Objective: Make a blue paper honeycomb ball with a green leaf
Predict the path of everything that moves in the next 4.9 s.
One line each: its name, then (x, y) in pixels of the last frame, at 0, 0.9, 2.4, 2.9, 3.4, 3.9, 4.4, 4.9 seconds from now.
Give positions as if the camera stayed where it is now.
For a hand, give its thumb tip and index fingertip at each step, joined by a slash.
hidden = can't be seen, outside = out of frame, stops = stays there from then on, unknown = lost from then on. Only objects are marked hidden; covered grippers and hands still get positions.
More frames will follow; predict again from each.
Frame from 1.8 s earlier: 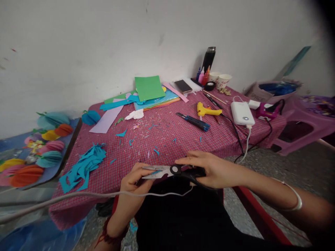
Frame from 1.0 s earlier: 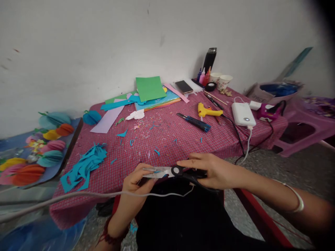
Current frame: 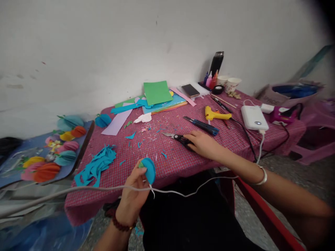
blue paper honeycomb piece with green leaf: (149, 170) (164, 170) (171, 169) (174, 168) (181, 180) (182, 187) stops
left hand: (148, 168)/(145, 167) (149, 165)/(150, 169) (170, 176)/(168, 176) (175, 174)/(172, 178) (175, 181)/(170, 187) (177, 182)/(168, 180) (175, 179)/(169, 181) (180, 187)/(172, 184)
right hand: (188, 143)/(182, 139) (173, 171)/(173, 173) (173, 179)/(176, 174) (180, 173)/(185, 174) (181, 173)/(182, 175) (180, 181)/(180, 183) (178, 183)/(180, 183) (182, 184)/(184, 187)

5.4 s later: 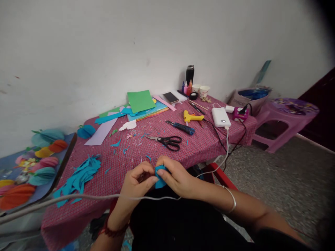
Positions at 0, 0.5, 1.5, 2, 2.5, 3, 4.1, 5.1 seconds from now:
left hand: (158, 178)/(154, 179) (156, 175)/(151, 183) (151, 179)/(151, 182) (156, 179)/(155, 174) (151, 176)/(155, 172) (154, 175)/(155, 175) (152, 173)/(155, 173) (154, 171)/(158, 172)
right hand: (157, 172)/(158, 175) (156, 177)/(155, 171) (162, 166)/(165, 170) (163, 167)/(167, 172) (164, 165)/(167, 171) (163, 165)/(167, 171) (161, 163)/(166, 170) (160, 166)/(165, 171)

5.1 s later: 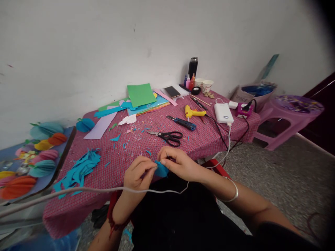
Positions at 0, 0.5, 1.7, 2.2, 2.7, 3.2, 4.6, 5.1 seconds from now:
black-handled scissors: (166, 137) (166, 137) (166, 137) (166, 137) (165, 137) (178, 135) (168, 166) (168, 166)
blue paper honeycomb piece with green leaf: (161, 169) (160, 173) (160, 167) (158, 167) (146, 163) (142, 172) (147, 167) (148, 169)
left hand: (154, 166)/(158, 167) (155, 166)/(153, 168) (150, 163)/(151, 178) (158, 165)/(155, 162) (143, 153)/(143, 158) (141, 171)/(145, 167) (150, 161)/(146, 162) (151, 162)/(148, 164)
right hand: (161, 161)/(165, 167) (161, 163)/(165, 168) (157, 163)/(161, 164) (157, 169)/(162, 167) (170, 142)/(167, 138) (180, 139)/(178, 133) (171, 194)/(161, 161) (172, 186)/(162, 161)

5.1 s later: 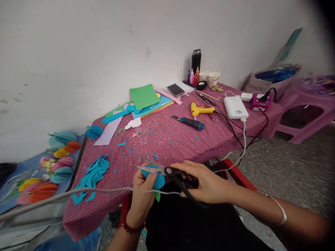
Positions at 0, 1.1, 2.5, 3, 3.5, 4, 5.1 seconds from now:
black-handled scissors: (175, 175) (177, 177) (183, 179) (184, 178) (186, 179) (186, 175) (189, 183)
blue paper honeycomb piece with green leaf: (154, 177) (156, 179) (166, 183) (168, 186) (170, 188) (165, 185) (173, 192)
left hand: (157, 170)/(154, 172) (160, 173)/(160, 174) (170, 178)/(168, 182) (175, 182)/(173, 183) (177, 182)/(173, 188) (171, 179)/(174, 181) (178, 185)/(180, 192)
right hand: (181, 196)/(169, 168) (185, 191)/(171, 169) (194, 190)/(177, 171) (198, 192)/(179, 171) (197, 187)/(181, 173) (201, 193)/(182, 168) (202, 205)/(182, 177)

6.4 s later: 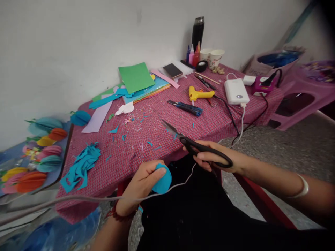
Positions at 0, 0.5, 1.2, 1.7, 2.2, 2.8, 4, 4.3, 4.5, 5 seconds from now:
black-handled scissors: (191, 144) (197, 170) (193, 173) (193, 165) (189, 167) (187, 163) (169, 129) stops
blue paper honeycomb piece with green leaf: (162, 179) (160, 175) (162, 173) (164, 174) (163, 176) (163, 175) (140, 154) (129, 164) (122, 172) (124, 170)
left hand: (168, 168)/(163, 182) (168, 175)/(167, 176) (172, 178)/(171, 178) (171, 172)/(167, 178) (171, 173)/(169, 173) (170, 169)/(168, 169) (136, 149)/(134, 145) (132, 152)/(129, 157) (131, 155)/(127, 162) (132, 154)/(126, 161)
right hand: (196, 162)/(184, 156) (205, 188)/(187, 163) (203, 187)/(186, 169) (201, 178)/(186, 161) (199, 182)/(182, 160) (193, 176)/(180, 155) (176, 127)/(176, 126) (173, 134)/(175, 137) (172, 140)/(172, 142) (165, 141)/(164, 138)

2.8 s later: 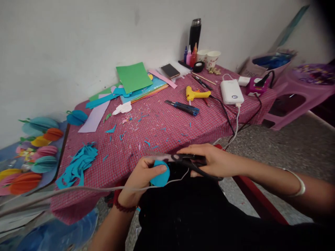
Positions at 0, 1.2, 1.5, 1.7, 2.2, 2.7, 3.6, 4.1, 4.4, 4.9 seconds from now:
black-handled scissors: (183, 161) (167, 129) stops
blue paper honeycomb piece with green leaf: (160, 174) (138, 153) (126, 163) (119, 171) (121, 169) (120, 144) (130, 106) (129, 115) (132, 119) (132, 118)
left hand: (167, 168)/(165, 168) (133, 148)/(132, 144) (129, 151)/(126, 156) (128, 154)/(124, 161) (130, 153)/(123, 159) (118, 147)/(119, 148) (129, 108)/(127, 113) (131, 114)/(133, 116) (136, 122)/(132, 118) (127, 114)/(133, 121)
right hand: (189, 174)/(176, 154) (173, 127)/(173, 126) (170, 134)/(172, 136) (169, 140)/(169, 141) (163, 140)/(162, 138) (157, 139)/(155, 134) (133, 104)/(137, 106) (142, 114)/(137, 113) (141, 116)/(135, 112) (140, 116)/(134, 112)

